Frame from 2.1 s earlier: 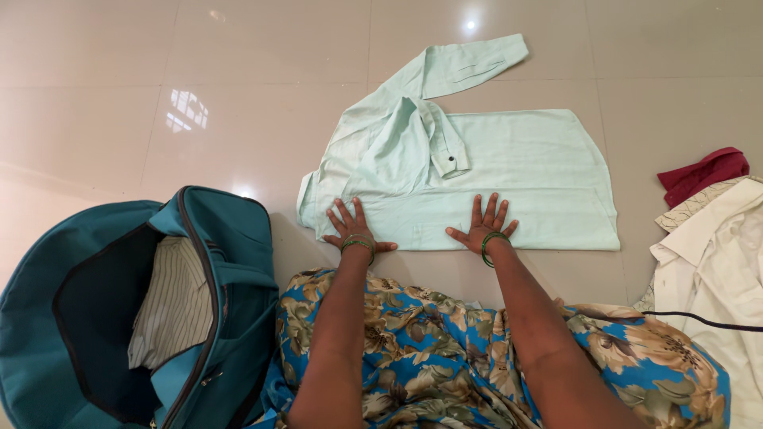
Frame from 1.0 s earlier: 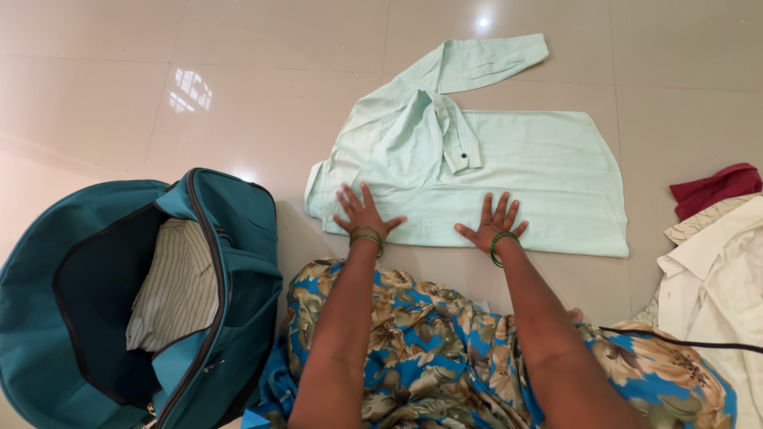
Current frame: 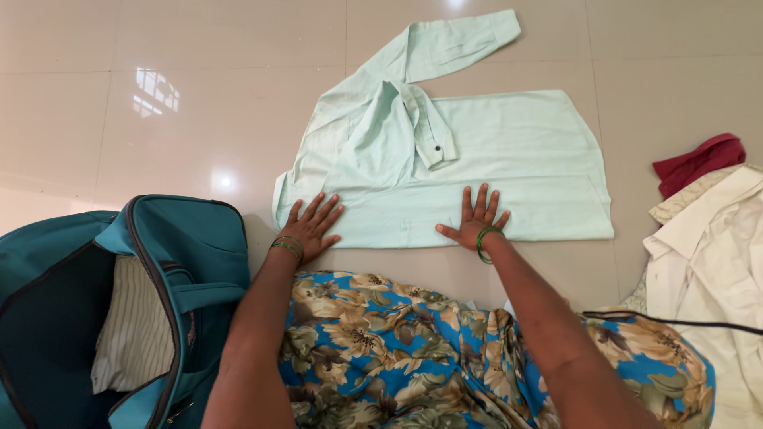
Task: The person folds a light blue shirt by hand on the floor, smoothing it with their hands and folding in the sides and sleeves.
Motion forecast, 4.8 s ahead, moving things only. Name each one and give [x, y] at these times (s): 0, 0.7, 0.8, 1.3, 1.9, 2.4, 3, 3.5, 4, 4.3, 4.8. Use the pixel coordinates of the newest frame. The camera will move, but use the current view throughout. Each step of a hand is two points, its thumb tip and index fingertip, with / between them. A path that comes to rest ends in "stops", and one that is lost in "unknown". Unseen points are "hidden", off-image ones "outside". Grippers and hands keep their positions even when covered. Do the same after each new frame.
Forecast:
light blue shirt: [444, 167] [444, 167] [444, 167] [444, 167] [439, 167] [441, 170] [434, 180] [435, 179] [432, 186] [433, 192] [434, 185]
left hand: [339, 236]/[342, 207] [344, 232]/[343, 203] [345, 231]/[343, 202] [348, 232]/[349, 203] [323, 239]/[318, 217] [312, 241]/[309, 223] [354, 223]/[352, 219] [359, 227]/[355, 224] [357, 222]/[357, 228] [347, 227]/[352, 230] [337, 220]/[341, 230]
right hand: [437, 230]/[469, 188] [584, 230]/[582, 208] [614, 240]/[618, 220] [568, 243]/[568, 209] [566, 261]/[553, 226] [571, 271]/[558, 238] [524, 206]/[531, 198] [445, 168]/[460, 166] [529, 65]/[534, 56] [620, 151]/[624, 133] [592, 191]/[593, 181]

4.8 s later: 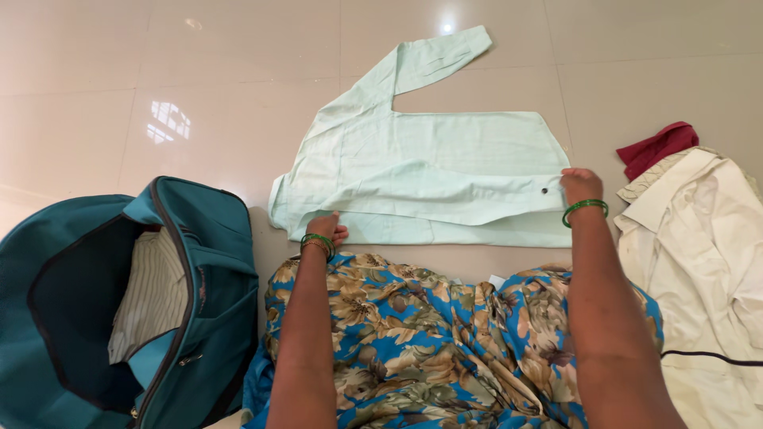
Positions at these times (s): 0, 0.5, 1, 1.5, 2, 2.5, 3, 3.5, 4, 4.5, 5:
left hand: [336, 212]/[340, 221] [326, 209]/[331, 212] [335, 219]/[337, 222] [331, 220]/[334, 224] [326, 214]/[292, 219] [353, 226]/[356, 212] [360, 218]/[365, 208] [361, 205]/[365, 201] [415, 210]/[417, 184] [394, 215]/[398, 189] [366, 225]/[364, 196]
right hand: [561, 176]/[561, 168] [586, 165]/[588, 156] [557, 203]/[568, 192] [578, 198]/[578, 193] [547, 185]/[538, 175] [489, 200]/[485, 189] [436, 209]/[434, 181] [426, 225]/[432, 194] stops

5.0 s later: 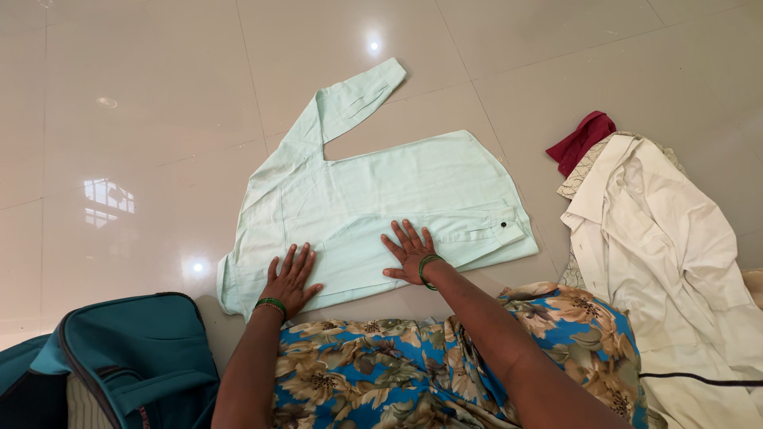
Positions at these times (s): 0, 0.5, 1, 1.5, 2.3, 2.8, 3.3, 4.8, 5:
left hand: [320, 286]/[312, 254] [361, 281]/[341, 245] [355, 274]/[336, 244] [355, 276]/[337, 243] [355, 275]/[336, 243] [355, 276]/[336, 244] [355, 274]/[335, 242] [352, 275]/[321, 244] [357, 279]/[322, 246]
right hand: [386, 273]/[384, 237] [385, 273]/[384, 236] [385, 274]/[384, 237] [345, 270]/[346, 238] [396, 241]/[404, 211] [441, 218]/[455, 193] [498, 211]/[490, 196] [508, 203]/[515, 199] [509, 204]/[525, 186]

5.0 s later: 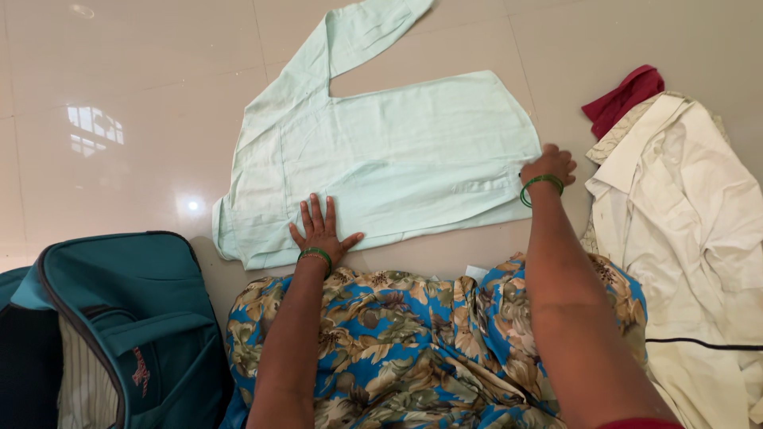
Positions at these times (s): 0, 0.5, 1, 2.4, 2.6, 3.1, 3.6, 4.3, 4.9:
light blue shirt: [379, 161] [377, 165] [377, 165] [377, 165] [377, 165] [377, 165] [378, 174] [375, 167] [381, 182]
left hand: [364, 235]/[328, 198] [363, 237]/[326, 196] [360, 242]/[328, 199] [281, 161]/[258, 140] [297, 160]/[282, 137] [297, 158]/[282, 134] [295, 160]/[281, 137] [289, 107]/[262, 85] [271, 129]/[272, 127]
right hand: [527, 168]/[547, 149] [423, 232]/[433, 168] [423, 232]/[433, 169] [446, 113]/[465, 85] [339, 141]/[337, 117] [391, 78]/[416, 50] [485, 103]/[484, 86] [467, 111]/[476, 105] [496, 147]/[496, 138]

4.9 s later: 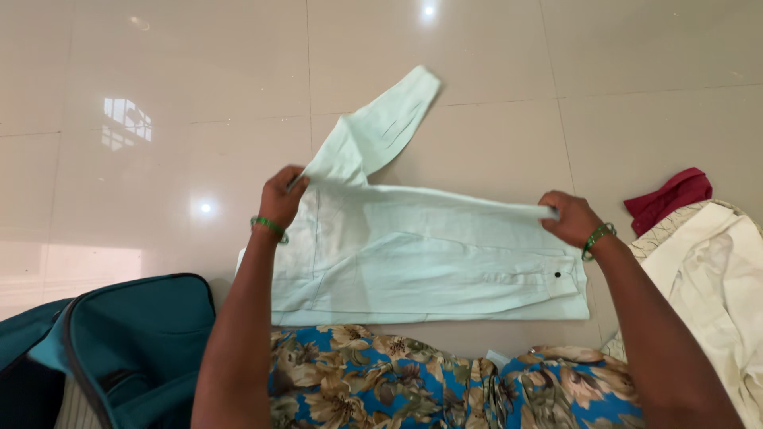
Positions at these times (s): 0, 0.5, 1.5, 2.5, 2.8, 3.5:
light blue shirt: [415, 244] [418, 264] stops
left hand: [307, 180]/[308, 176] [308, 284]/[309, 278] [313, 246]/[301, 223] [314, 245]/[289, 219] stops
right hand: [542, 222]/[543, 212] [555, 278]/[549, 270] [462, 260]/[486, 223] [427, 240]/[447, 206] [398, 253]/[411, 216] [426, 203]/[438, 178]

